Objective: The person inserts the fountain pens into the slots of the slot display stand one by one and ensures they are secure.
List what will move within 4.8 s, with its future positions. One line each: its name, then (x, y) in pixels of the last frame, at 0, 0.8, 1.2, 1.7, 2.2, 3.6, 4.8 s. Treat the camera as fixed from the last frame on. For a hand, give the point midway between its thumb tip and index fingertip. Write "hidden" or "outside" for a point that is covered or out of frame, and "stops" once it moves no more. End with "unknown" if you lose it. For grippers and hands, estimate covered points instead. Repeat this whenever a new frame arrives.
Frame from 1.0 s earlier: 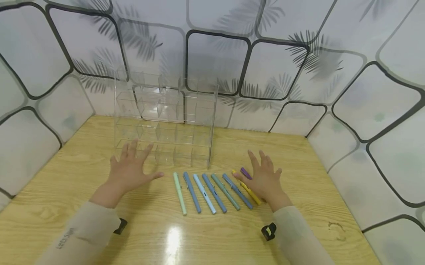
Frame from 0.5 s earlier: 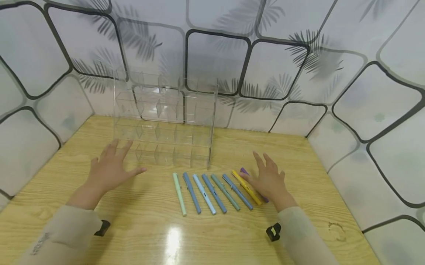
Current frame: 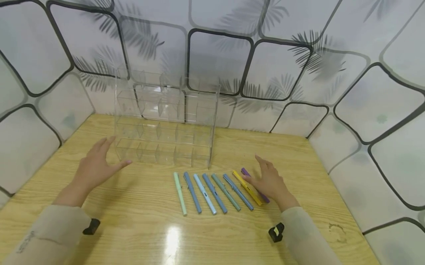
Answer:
purple fountain pen: (256, 185) (256, 185) (256, 185) (256, 185) (255, 185) (246, 172) (234, 141)
left hand: (123, 147) (112, 140) (115, 137) (118, 136) stops
right hand: (250, 165) (251, 172) (251, 174) (250, 177) (250, 180) (244, 167) (241, 140)

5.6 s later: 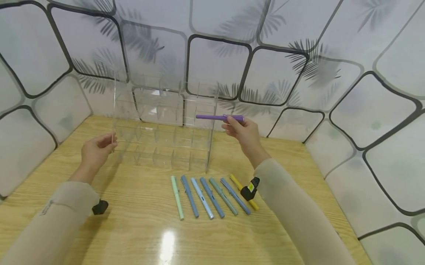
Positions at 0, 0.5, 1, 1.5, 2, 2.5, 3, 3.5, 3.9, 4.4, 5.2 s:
purple fountain pen: (220, 118) (203, 107) (193, 102) (186, 104) (180, 105) (178, 106) stops
right hand: (227, 118) (209, 106) (197, 101) (189, 103) (183, 104) (181, 105) (181, 105) (184, 100) stops

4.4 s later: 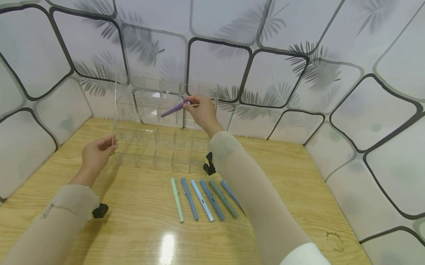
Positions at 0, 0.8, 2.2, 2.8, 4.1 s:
right hand: (183, 102) (186, 103) (210, 145) (228, 159) (241, 187)

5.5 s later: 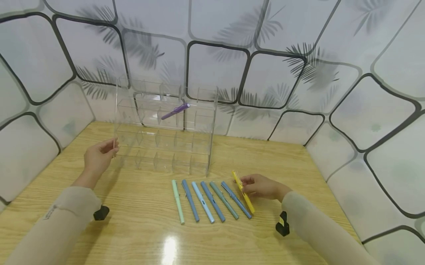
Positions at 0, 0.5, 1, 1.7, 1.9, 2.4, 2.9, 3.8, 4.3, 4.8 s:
yellow fountain pen: (244, 193) (236, 185) (234, 172) (225, 137) (223, 127) (214, 113) (204, 109) (196, 112) stops
right hand: (238, 186) (236, 182) (235, 172) (230, 136) (228, 126) (219, 111) (206, 106) (197, 109) (197, 109) (201, 107)

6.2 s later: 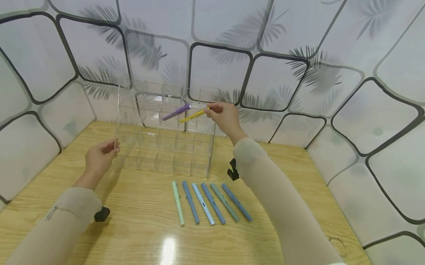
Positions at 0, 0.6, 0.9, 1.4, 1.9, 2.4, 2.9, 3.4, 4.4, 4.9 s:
right hand: (205, 108) (205, 109) (205, 108) (211, 109) (220, 127) (228, 150) (234, 171) (236, 188) (232, 198) (233, 189)

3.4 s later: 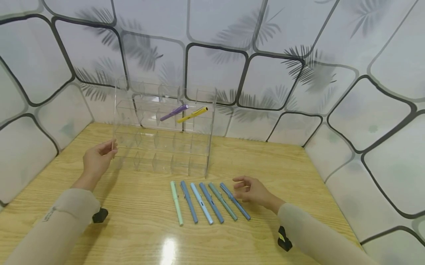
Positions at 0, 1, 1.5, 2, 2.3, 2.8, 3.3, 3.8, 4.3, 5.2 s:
blue fountain pen: (235, 201) (234, 200) (235, 193) (228, 190) (227, 185) (224, 174) (227, 152) (230, 130) (224, 118) (211, 117)
right hand: (234, 187) (230, 197) (230, 188) (228, 185) (229, 183) (229, 173) (233, 151) (235, 130) (228, 116) (213, 114)

